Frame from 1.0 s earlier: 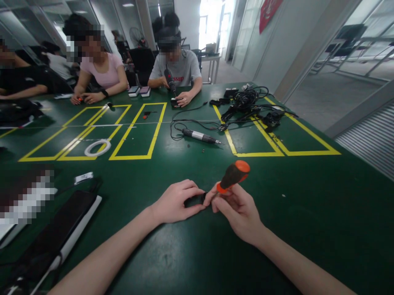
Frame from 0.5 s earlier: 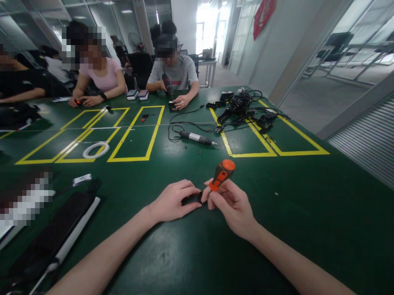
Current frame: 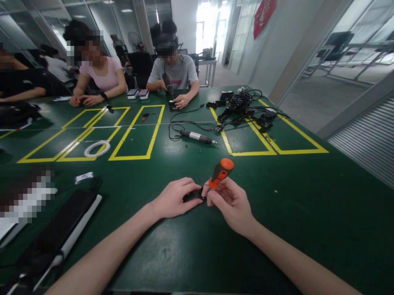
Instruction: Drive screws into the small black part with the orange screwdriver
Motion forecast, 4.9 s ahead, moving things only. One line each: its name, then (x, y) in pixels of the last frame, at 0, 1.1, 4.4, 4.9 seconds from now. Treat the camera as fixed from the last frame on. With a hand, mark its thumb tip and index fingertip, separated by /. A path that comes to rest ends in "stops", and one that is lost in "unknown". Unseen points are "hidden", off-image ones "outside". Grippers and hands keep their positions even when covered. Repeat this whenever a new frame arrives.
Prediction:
orange and black screwdriver: (217, 177) (214, 177) (192, 169) (191, 169)
left hand: (201, 201)/(199, 197) (193, 184)/(200, 171) (194, 166)/(216, 159) (194, 169)/(219, 159)

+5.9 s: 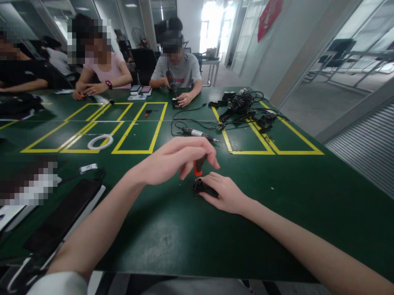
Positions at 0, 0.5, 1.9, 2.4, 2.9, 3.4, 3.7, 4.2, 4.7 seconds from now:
left hand: (213, 153)/(214, 168) (222, 159)/(210, 155) (209, 164)/(232, 154) (207, 162)/(230, 155) (208, 162)/(230, 151) (206, 161)/(229, 151) (207, 163)/(228, 154) (209, 162)/(230, 156) (209, 160)/(236, 147)

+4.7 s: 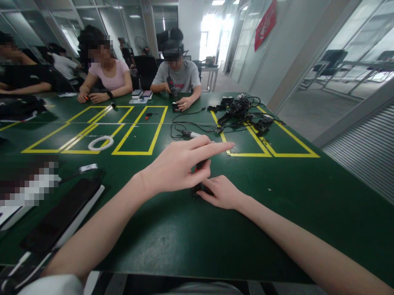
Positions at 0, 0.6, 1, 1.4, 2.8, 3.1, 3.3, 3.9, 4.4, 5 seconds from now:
orange and black screwdriver: (201, 166) (200, 167) (199, 166) (198, 166) (200, 165) (200, 165) (201, 165) (197, 164) (196, 164) (193, 164)
left hand: (206, 159)/(232, 147) (204, 161)/(229, 149) (205, 161)/(232, 151) (203, 163)/(230, 146) (210, 164)/(213, 156) (210, 163)/(212, 156) (208, 161)/(213, 155) (218, 158)/(216, 165) (204, 148)/(212, 150) (208, 153)/(203, 152)

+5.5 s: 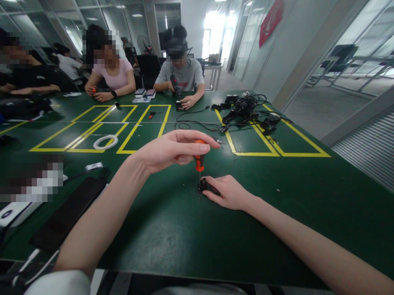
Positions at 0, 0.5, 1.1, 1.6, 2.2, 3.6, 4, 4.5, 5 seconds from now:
left hand: (215, 152)/(215, 148) (216, 157)/(221, 147) (216, 149)/(215, 147) (220, 149)/(220, 143) (221, 153)/(210, 147) (207, 161)/(239, 140) (210, 165)/(236, 146) (210, 166)/(241, 144) (209, 164)/(242, 144)

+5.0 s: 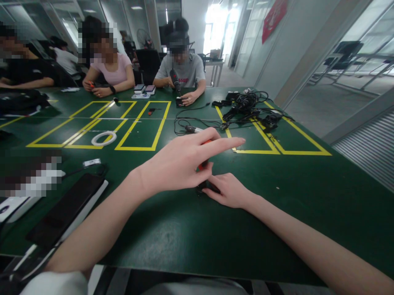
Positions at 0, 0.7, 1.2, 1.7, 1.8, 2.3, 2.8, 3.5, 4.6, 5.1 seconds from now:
orange and black screwdriver: (202, 166) (205, 164) (204, 167) (205, 165) (204, 163) (205, 164) (206, 163) (207, 165) stops
left hand: (209, 161)/(242, 141) (210, 159)/(240, 142) (213, 165)/(242, 143) (211, 161)/(242, 143) (211, 161)/(240, 141) (212, 163)/(238, 145) (212, 159)/(238, 144) (212, 162)/(242, 144) (226, 161)/(238, 160) (219, 146)/(229, 151)

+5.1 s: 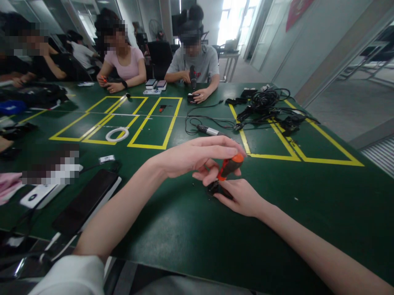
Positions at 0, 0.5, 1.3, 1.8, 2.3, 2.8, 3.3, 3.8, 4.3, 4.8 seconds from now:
orange and black screwdriver: (226, 170) (223, 166) (216, 163) (219, 165) (218, 164) (218, 166) (217, 169) (216, 161) (221, 167) (223, 166)
left hand: (239, 154)/(248, 158) (237, 155)/(239, 158) (219, 153)/(228, 147) (229, 149)/(229, 152) (234, 146)/(233, 158) (238, 155)/(226, 155) (244, 157)/(225, 155) (233, 143)/(232, 154) (237, 151)/(239, 149) (235, 149)/(236, 149)

